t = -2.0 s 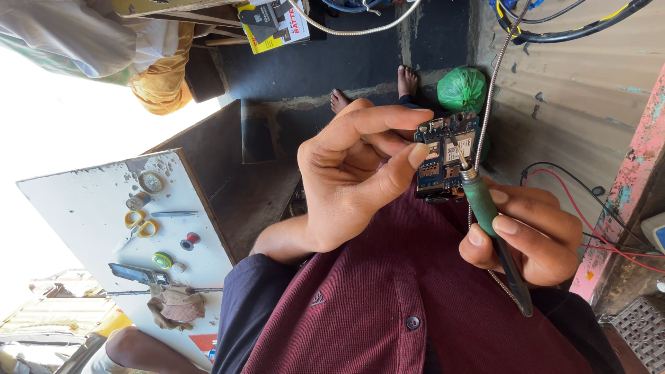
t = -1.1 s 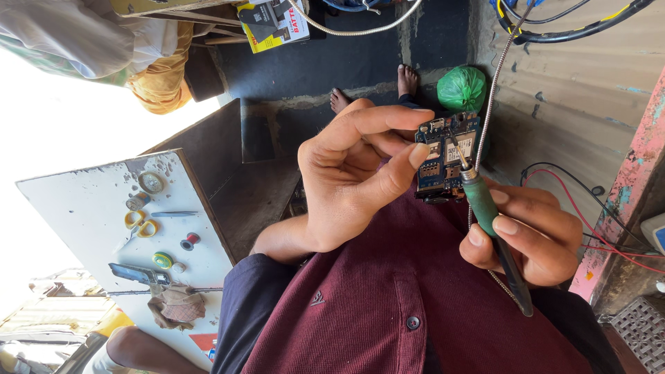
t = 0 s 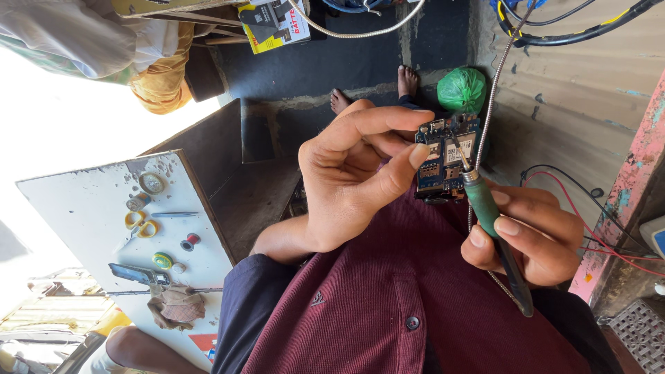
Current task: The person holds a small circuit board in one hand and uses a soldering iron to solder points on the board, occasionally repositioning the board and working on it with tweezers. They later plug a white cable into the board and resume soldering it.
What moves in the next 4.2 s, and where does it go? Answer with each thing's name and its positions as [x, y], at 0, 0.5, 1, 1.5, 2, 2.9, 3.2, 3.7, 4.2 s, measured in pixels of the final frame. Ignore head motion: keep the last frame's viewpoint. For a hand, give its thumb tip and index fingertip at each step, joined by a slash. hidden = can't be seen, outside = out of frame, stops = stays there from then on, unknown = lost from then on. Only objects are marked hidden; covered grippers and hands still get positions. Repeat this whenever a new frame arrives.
small blue circuit board: [447, 158] [447, 158] [447, 158] [461, 194] [482, 186] [485, 177] [484, 177] [465, 203] [445, 203]
soldering iron with green grip: [487, 221] [487, 221] [494, 226] [557, 150] [579, 152] [578, 147] [579, 145] [561, 166] [543, 154]
left hand: [421, 155]/[418, 126] [420, 156]/[416, 126] [420, 157]/[416, 127] [439, 190]/[438, 165] [463, 177]/[455, 148] [481, 191]/[493, 186] [489, 190]/[498, 186] [440, 206]/[438, 176] [430, 207]/[427, 194]
right hand: [475, 221]/[510, 217] [475, 222]/[512, 218] [487, 229]/[529, 228] [487, 184]/[544, 162] [497, 179]/[561, 157] [495, 170]/[561, 152] [495, 171]/[560, 152] [487, 188]/[544, 172] [468, 186]/[526, 162]

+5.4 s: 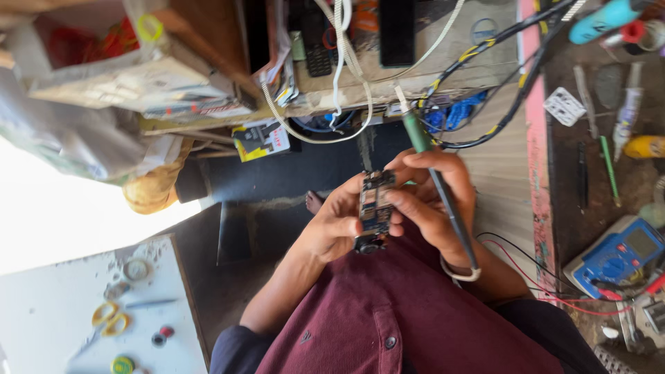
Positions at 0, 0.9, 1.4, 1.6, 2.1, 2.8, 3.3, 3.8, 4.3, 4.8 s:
small blue circuit board: [374, 210] [395, 226] [394, 230] [394, 232] [387, 221] [404, 238] [401, 236] [400, 227] [410, 232] [411, 242]
soldering iron with green grip: [427, 161] [453, 142] [456, 149] [460, 150] [458, 183] [488, 176] [508, 235] [499, 232] hidden hidden
left hand: [357, 225]/[388, 180] [368, 246]/[405, 198] [364, 251]/[404, 203] [369, 254]/[404, 197] [375, 210]/[378, 191] [379, 232]/[379, 189] [382, 214]/[383, 186] [388, 219]/[390, 188] [394, 217]/[395, 174] [392, 226]/[394, 190]
right hand: [393, 194]/[414, 158] [421, 200]/[446, 149] [421, 208]/[449, 157] [420, 209]/[451, 160] [409, 218]/[429, 184] [433, 225]/[455, 164] [430, 228]/[435, 170] [429, 228]/[440, 172] [440, 226]/[436, 172] [442, 238]/[438, 178]

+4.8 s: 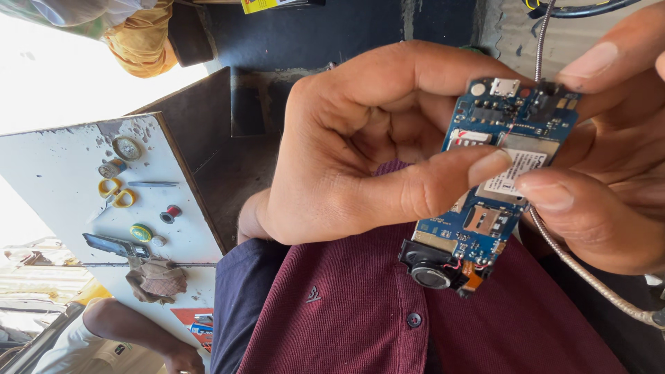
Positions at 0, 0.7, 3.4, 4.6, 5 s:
small blue circuit board: [490, 185] [491, 187] [388, 134] [432, 123] [437, 123]
left hand: [476, 166]/[499, 93] [472, 167]/[510, 91] [387, 109]/[382, 54] [428, 109]/[369, 50] [434, 112]/[375, 60]

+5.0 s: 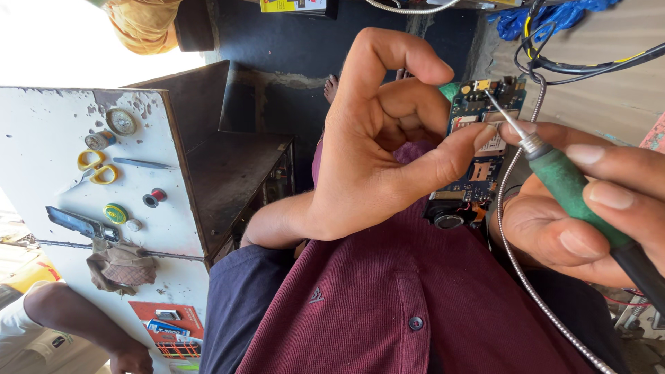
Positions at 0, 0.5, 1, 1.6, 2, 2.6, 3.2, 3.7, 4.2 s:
small blue circuit board: [476, 152] [479, 151] [483, 151] [482, 150] [484, 151] [484, 151] [484, 171] [490, 166] [493, 163]
soldering iron with green grip: [601, 220] [607, 220] [612, 221] [617, 222] [616, 221] [618, 222] [651, 192] hidden hidden
left hand: [474, 142]/[428, 84] [478, 144]/[431, 90] [478, 145]/[436, 92] [479, 143]/[433, 93] [480, 143]/[436, 93] [479, 142]/[434, 95] [485, 155]/[439, 105] [488, 155]/[443, 103] [489, 155]/[448, 97]
right hand: [591, 235]/[627, 184] [607, 235]/[647, 190] [608, 234]/[639, 189] [608, 232]/[644, 189] [627, 237]/[664, 185] [620, 232]/[662, 188] [651, 276]/[646, 164] [664, 268]/outside outside

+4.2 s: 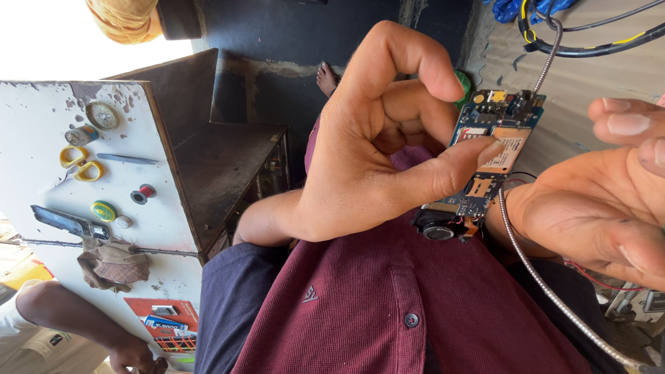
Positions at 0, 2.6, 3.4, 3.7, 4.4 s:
small blue circuit board: [481, 164] [391, 155] [433, 176] [433, 176] [441, 171]
left hand: [478, 156]/[437, 98] [387, 140]/[349, 79] [423, 163]/[389, 99] [424, 163]/[395, 99] [424, 179]/[401, 117]
right hand: [658, 260]/outside outside [492, 155]/[510, 88] [491, 155]/[510, 92] [492, 160]/[528, 115]

